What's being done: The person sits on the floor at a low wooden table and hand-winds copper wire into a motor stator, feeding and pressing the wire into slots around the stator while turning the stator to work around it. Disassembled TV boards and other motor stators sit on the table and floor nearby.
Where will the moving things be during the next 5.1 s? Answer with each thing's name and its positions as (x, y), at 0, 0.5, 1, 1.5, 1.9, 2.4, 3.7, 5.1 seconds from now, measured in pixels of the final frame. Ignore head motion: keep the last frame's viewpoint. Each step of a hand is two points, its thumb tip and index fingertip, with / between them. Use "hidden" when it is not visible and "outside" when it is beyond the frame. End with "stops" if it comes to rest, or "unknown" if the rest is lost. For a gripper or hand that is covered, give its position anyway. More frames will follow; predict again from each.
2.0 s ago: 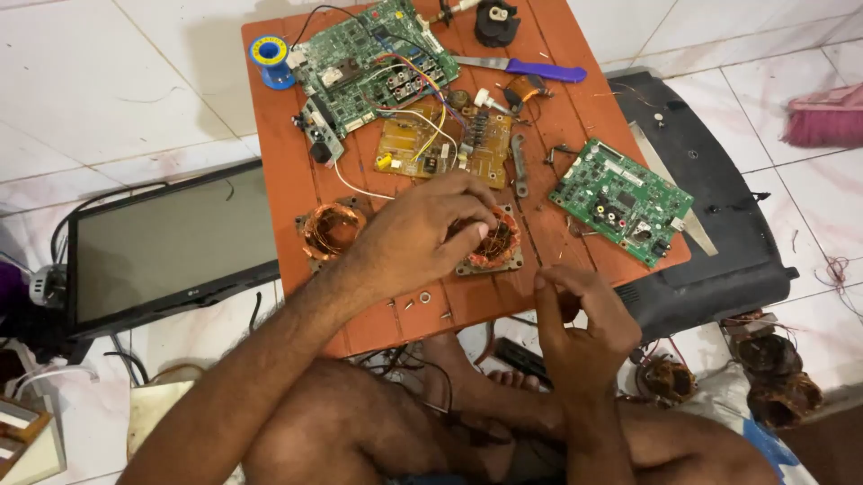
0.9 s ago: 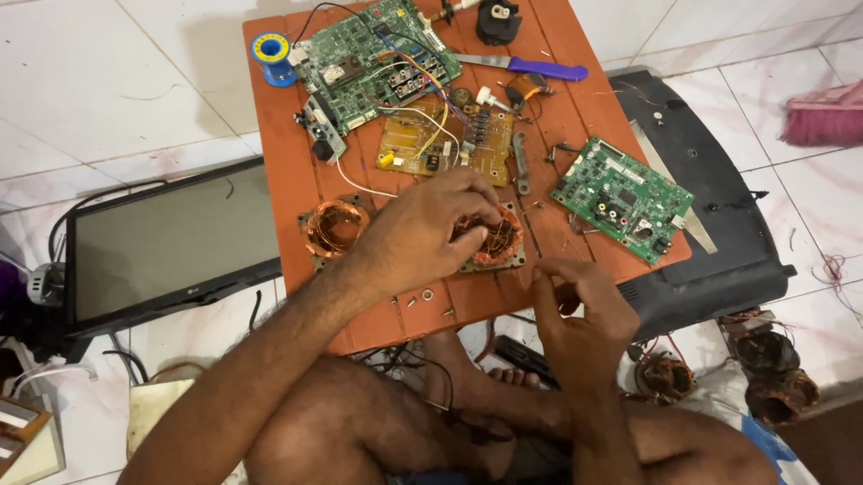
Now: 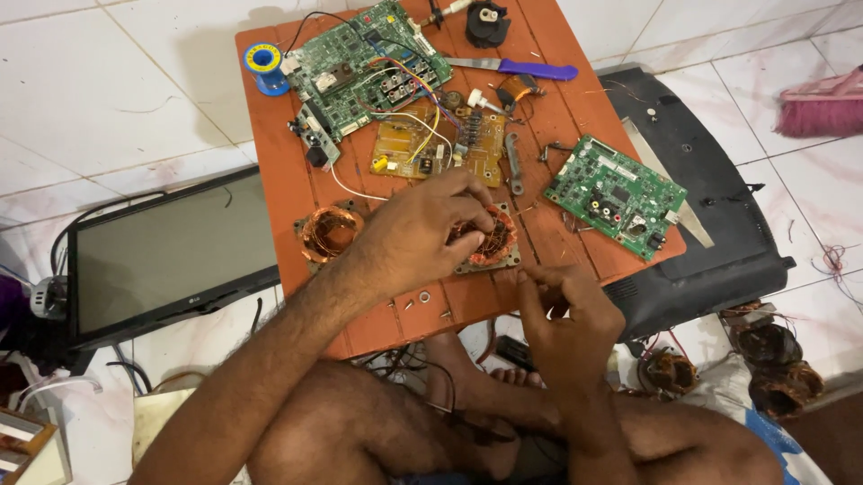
thin copper wire strand: (518, 264) (514, 267) (514, 270) (510, 271) (520, 276) (523, 284) (520, 274) (522, 259)
left hand: (479, 243)/(479, 236) (483, 238)/(477, 235) (484, 240)/(478, 236) (484, 244)/(475, 237) (475, 240)/(493, 217) (503, 246)/(492, 239) (505, 250)/(497, 257) (482, 233)/(471, 232)
right hand: (528, 268)/(531, 270) (523, 270)/(523, 269) (522, 278)/(524, 276) (515, 275)/(513, 276) (527, 298)/(528, 296) (536, 302)/(537, 302) (529, 298)/(534, 288) (540, 264)/(531, 277)

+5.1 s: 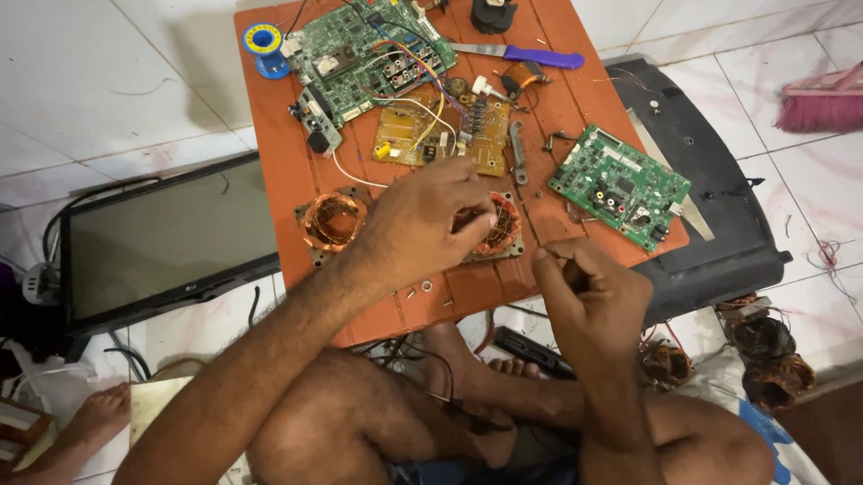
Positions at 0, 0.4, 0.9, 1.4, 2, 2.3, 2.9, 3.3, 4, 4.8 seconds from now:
thin copper wire strand: (529, 247) (531, 244) (524, 243) (521, 238) (565, 219) (588, 208) (635, 187) hidden hidden hidden
left hand: (489, 220)/(478, 218) (488, 217)/(486, 205) (491, 212)/(484, 207) (492, 200)/(481, 198) (555, 209)/(544, 204) (477, 227)/(492, 193) (474, 228)/(495, 192) (496, 230)/(499, 183) (499, 246)/(484, 181) (474, 252)/(502, 183)
right hand: (547, 252)/(538, 265) (546, 249)/(541, 258) (543, 244)/(532, 248) (538, 244)/(541, 235) (592, 226)/(568, 233) (711, 227)/(682, 233) (757, 203)/(736, 209) (766, 252)/(743, 264) (574, 306)/(579, 302) (594, 320)/(583, 318)

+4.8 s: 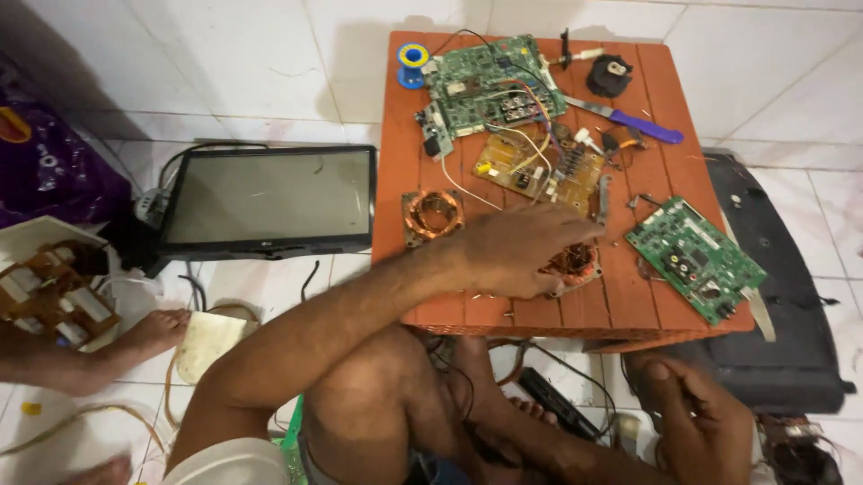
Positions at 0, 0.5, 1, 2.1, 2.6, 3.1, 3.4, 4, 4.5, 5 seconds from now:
copper-wound motor stator: (570, 259) (574, 259) (572, 260) (573, 266) (579, 265) (578, 256) (576, 254) (580, 255) (580, 255) (597, 265)
left hand: (554, 283)/(597, 229) (570, 290)/(591, 243) (569, 293)/(596, 239) (564, 286)/(564, 267) (565, 287)/(581, 262) (570, 323)/(573, 326) (574, 315)/(575, 319) (586, 327)/(575, 322) (582, 330)/(575, 326) (595, 255)/(601, 251)
right hand: (654, 377)/(641, 374) (686, 368)/(671, 360) (593, 409)/(580, 404) (556, 388)/(539, 383) (542, 389)/(524, 387) (569, 439)/(557, 432) (594, 472)/(586, 459) (575, 437)/(568, 415) (754, 474)/(739, 451) (674, 365)/(680, 352)

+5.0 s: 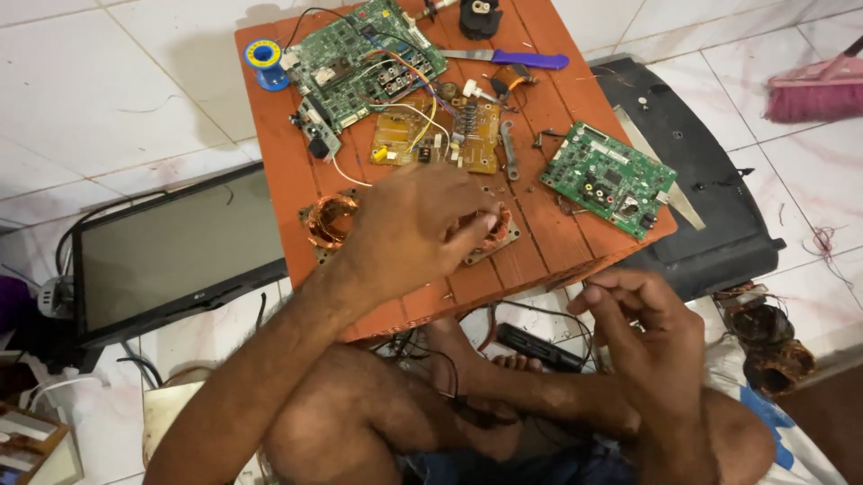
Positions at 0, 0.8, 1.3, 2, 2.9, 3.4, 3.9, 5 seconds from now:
thin copper wire strand: (546, 265) (515, 219) (512, 219) (504, 213) (513, 233) stops
left hand: (481, 219)/(486, 212) (461, 207)/(475, 188) (463, 218)/(462, 215) (464, 214)/(468, 211) (477, 218)/(471, 212) (479, 220)/(475, 214) (477, 214)/(481, 207) (480, 210)/(485, 200)
right hand: (590, 299)/(593, 285) (548, 228)/(541, 230) (540, 225)/(537, 220) (527, 220)/(524, 220) (533, 236)/(527, 231) (541, 235)/(536, 229) (527, 238)/(523, 231) (538, 236)/(533, 235)

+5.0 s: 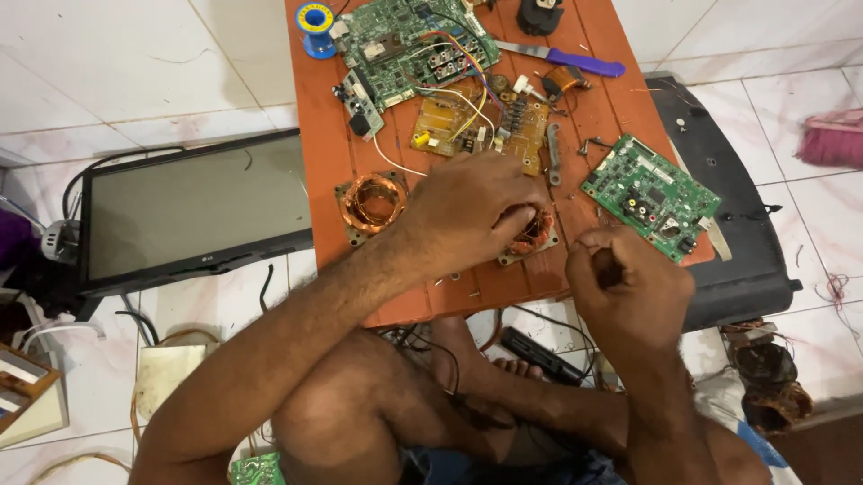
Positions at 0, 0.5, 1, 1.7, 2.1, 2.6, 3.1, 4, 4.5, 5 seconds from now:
left hand: (530, 210)/(536, 201) (541, 228)/(538, 224) (543, 242)/(549, 235) (532, 226)/(535, 218) (519, 206)/(516, 208) (522, 214)/(521, 208) (527, 219)/(517, 214) (527, 217)/(522, 213) stops
right hand: (584, 246)/(581, 244) (585, 261)/(590, 259) (589, 260)/(596, 257) (585, 258)/(589, 257) (595, 258)/(596, 256) (595, 250)/(589, 255) (579, 250)/(579, 249) (590, 250)/(596, 248) stops

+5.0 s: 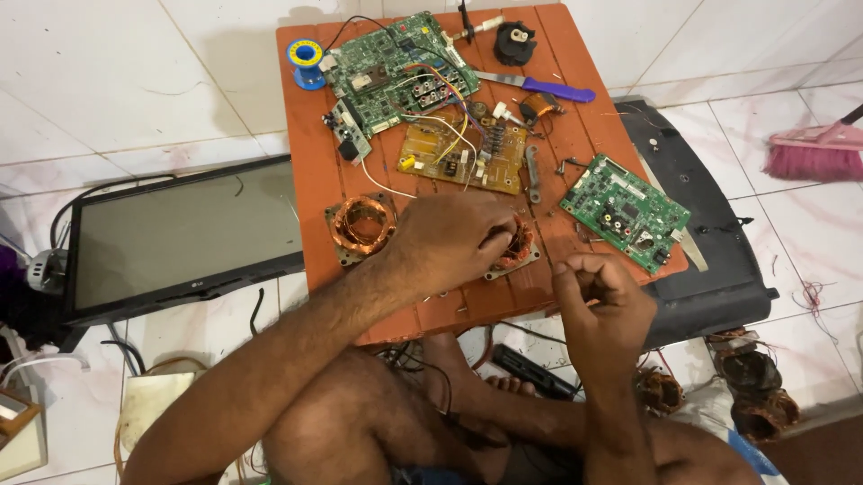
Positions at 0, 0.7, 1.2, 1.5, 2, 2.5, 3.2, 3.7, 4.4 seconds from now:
thin copper wire strand: (543, 256) (536, 253) (532, 244) (535, 244) (526, 237) (521, 236) (544, 250) stops
left hand: (504, 237)/(504, 228) (514, 236)/(507, 233) (494, 219)/(476, 218) (497, 217)/(480, 215) (490, 204)/(474, 204) (500, 217)/(484, 217) (538, 254)/(524, 250) (531, 244)/(534, 225) (510, 233)/(511, 227)
right hand: (563, 264)/(566, 263) (552, 260)/(550, 257) (552, 260)/(562, 242) (554, 262)/(562, 248) (545, 252)/(556, 237) (561, 260)/(556, 223) (527, 262)/(549, 222) (562, 244)/(576, 237) (605, 256)/(611, 250)

